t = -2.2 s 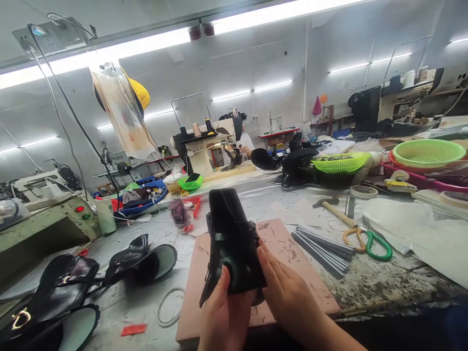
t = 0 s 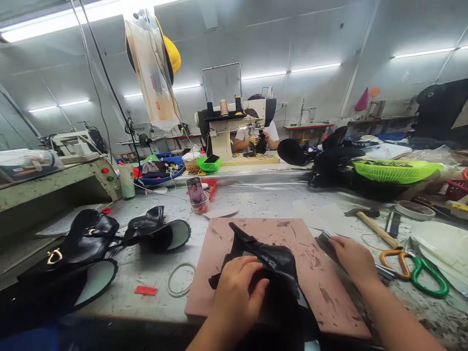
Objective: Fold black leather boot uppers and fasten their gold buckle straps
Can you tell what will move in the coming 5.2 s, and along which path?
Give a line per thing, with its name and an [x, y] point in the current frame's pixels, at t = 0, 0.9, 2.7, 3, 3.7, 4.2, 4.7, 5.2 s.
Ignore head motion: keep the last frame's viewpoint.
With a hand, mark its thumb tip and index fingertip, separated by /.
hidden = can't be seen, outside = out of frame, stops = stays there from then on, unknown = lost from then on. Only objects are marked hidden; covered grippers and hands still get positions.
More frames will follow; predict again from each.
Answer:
black leather boot upper: [272, 278] [259, 265] [263, 304] [261, 305] [261, 309] [265, 306] [269, 306] [267, 302]
left hand: [264, 279]/[268, 266] [281, 297]/[289, 295] [211, 278]/[212, 275] [210, 282]/[215, 276] [210, 270]/[212, 275] [237, 283]/[237, 283] [249, 286]/[248, 281] [268, 303]/[266, 289]
right hand: [332, 239]/[328, 240] [290, 284]/[285, 293] unknown

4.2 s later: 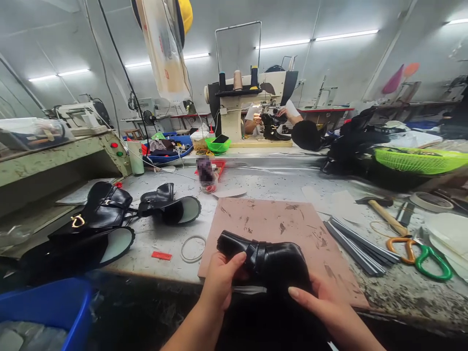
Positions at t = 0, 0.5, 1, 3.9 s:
black leather boot upper: [272, 273] [275, 273] [274, 270] [312, 226]
left hand: [249, 252]/[247, 252] [261, 255]/[257, 252] [278, 270]/[274, 259] unknown
right hand: [289, 282]/[276, 266] [292, 282]/[280, 260] [294, 284]/[280, 261] outside

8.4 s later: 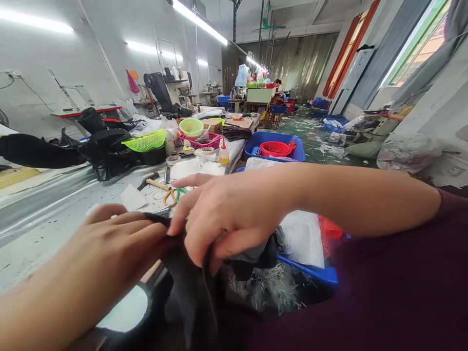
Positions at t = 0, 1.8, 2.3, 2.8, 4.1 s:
black leather boot upper: [124, 317] outside outside outside hidden
left hand: [179, 240]/[164, 242] outside unknown
right hand: [207, 255]/[206, 260] [81, 317]/[80, 315] [29, 329]/[46, 311] outside unknown

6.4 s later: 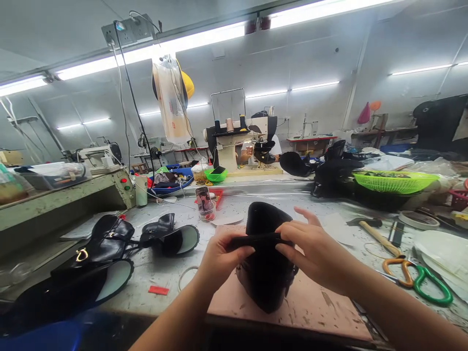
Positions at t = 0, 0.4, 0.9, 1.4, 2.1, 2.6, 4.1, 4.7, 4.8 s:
black leather boot upper: [268, 257] [268, 259] [269, 258] [269, 257] [271, 262] [276, 264] [291, 286] [288, 294] [286, 295]
left hand: [254, 250]/[253, 242] [258, 245]/[256, 246] [260, 243]/[260, 242] [257, 242]/[259, 240] [256, 264]/[256, 273] [266, 270]/[267, 274] [271, 291]/[265, 289] [269, 291]/[275, 287] [266, 292]/[276, 288]
right hand: [281, 242]/[288, 252] [282, 242]/[291, 252] [282, 239]/[289, 247] [283, 239]/[289, 246] [286, 249]/[294, 260] [291, 258]/[307, 267] [314, 280]/[326, 283] [300, 277]/[318, 292] [302, 277]/[316, 292]

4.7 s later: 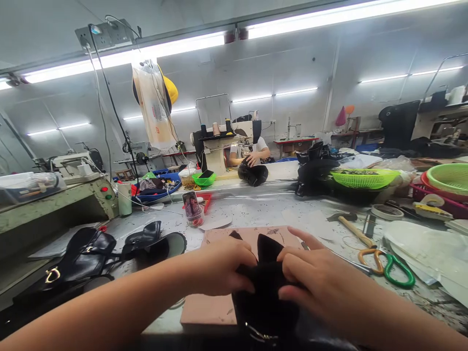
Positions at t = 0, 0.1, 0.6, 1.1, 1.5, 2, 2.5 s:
black leather boot upper: [267, 297] [265, 299] [270, 300] [264, 293] [286, 286] stops
left hand: [250, 296]/[255, 292] [247, 297]/[256, 292] [270, 284]/[275, 277] [254, 271]/[281, 272] [273, 257]/[269, 255] [272, 260]/[271, 259] [268, 255]/[274, 259]
right hand: [277, 279]/[293, 292] [278, 279]/[292, 293] [285, 274]/[298, 281] [292, 261]/[306, 277] [297, 252]/[297, 260] [285, 253]/[293, 256] [283, 248]/[283, 250]

